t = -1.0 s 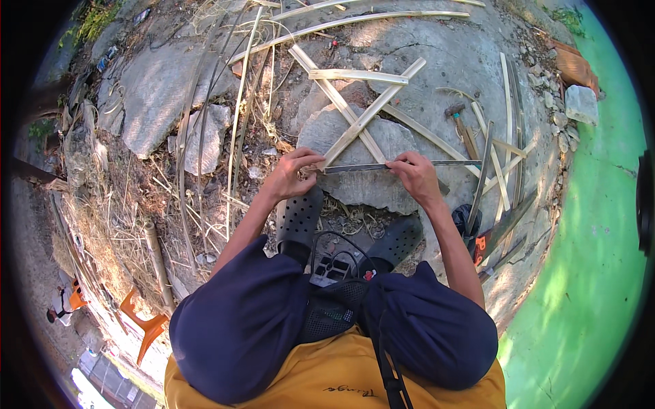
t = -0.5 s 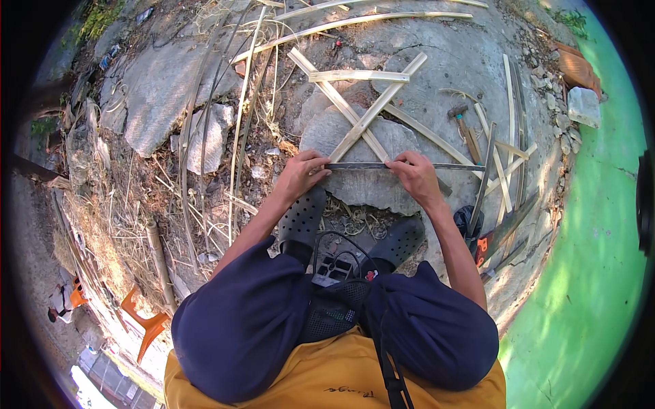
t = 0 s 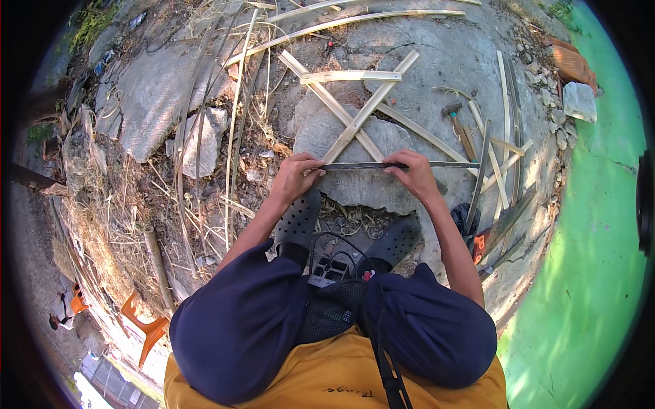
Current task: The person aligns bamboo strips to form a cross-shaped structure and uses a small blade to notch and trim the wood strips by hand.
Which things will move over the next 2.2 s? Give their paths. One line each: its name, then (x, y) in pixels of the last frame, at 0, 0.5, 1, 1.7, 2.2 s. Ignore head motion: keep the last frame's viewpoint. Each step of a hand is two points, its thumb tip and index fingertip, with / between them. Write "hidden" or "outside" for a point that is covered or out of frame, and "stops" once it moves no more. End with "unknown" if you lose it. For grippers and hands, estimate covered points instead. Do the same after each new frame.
right hand: (389, 169)/(387, 158) (388, 168)/(388, 159) (390, 166)/(390, 160) (393, 159)/(390, 153) (396, 155)/(391, 151)

